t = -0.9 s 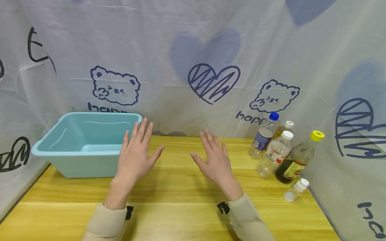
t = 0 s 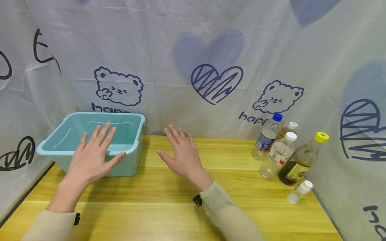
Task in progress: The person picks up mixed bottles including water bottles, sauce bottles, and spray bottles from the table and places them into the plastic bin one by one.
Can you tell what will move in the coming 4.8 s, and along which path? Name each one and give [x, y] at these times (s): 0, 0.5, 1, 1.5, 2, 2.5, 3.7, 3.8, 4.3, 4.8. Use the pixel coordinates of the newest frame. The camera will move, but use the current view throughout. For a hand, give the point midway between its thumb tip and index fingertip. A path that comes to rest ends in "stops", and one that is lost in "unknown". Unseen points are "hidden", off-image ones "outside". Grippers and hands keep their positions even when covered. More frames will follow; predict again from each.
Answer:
light blue plastic bin: [94, 143] [94, 143] [94, 143] [94, 143] [96, 143] [98, 145] [123, 149] [126, 149] [143, 151] [163, 155]
left hand: [123, 139] [102, 140] [87, 140] [72, 136] [65, 136] [67, 138] [92, 143] [95, 143] [113, 147] [132, 153]
right hand: [163, 138] [149, 136] [137, 136] [132, 135] [131, 136] [134, 137] [158, 142] [161, 143] [179, 147] [200, 152]

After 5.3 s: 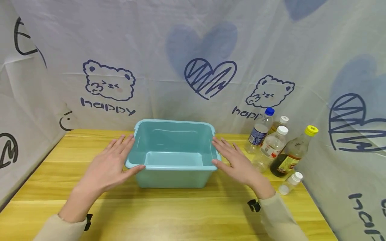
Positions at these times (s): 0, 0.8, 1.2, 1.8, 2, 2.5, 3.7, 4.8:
small clear bottle with white cap: [291, 183] [291, 183] [291, 183] [291, 183] [291, 183] [291, 183] [288, 183] [274, 169]
right hand: [210, 148] [218, 149] [229, 145] [267, 153] [278, 159] [294, 169] [289, 172] [277, 159]

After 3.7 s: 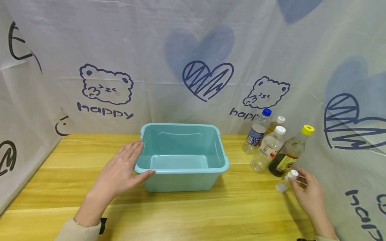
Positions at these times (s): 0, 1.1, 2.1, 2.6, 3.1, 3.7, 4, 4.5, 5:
small clear bottle with white cap: [287, 181] [273, 168] [262, 145] [249, 135] [229, 129] [207, 124] [194, 122] [172, 123] [162, 134]
right hand: [287, 171] [275, 158] [267, 135] [253, 125] [232, 119] [208, 114] [194, 112] [172, 116] [162, 127]

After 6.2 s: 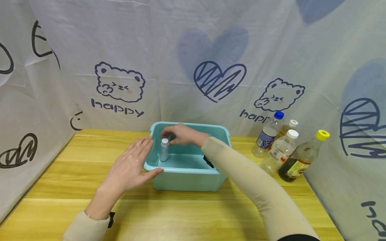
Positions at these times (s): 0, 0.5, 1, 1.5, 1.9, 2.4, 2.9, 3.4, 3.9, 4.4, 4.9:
right hand: [164, 141] [163, 140] [163, 137] [161, 133] [164, 127] [175, 118] [197, 112] [225, 109] [256, 114] [285, 126] [285, 137]

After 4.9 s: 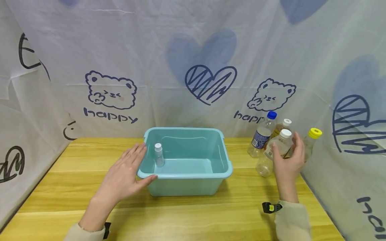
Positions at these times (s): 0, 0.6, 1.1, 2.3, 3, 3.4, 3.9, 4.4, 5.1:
clear water bottle with red and white label: [272, 153] [273, 153] [273, 153] [273, 139] [269, 129] [264, 124] [256, 118] [241, 119] [216, 123]
right hand: [278, 137] [276, 141] [275, 141] [279, 132] [277, 122] [274, 117] [267, 111] [253, 112] [227, 113]

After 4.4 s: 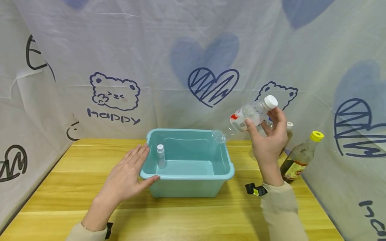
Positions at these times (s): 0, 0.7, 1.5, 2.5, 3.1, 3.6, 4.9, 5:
clear water bottle with red and white label: [244, 120] [219, 124] [192, 132] [184, 146] stops
right hand: [255, 114] [229, 115] [199, 119] [186, 134] [187, 134] [187, 131] [209, 126] [213, 125]

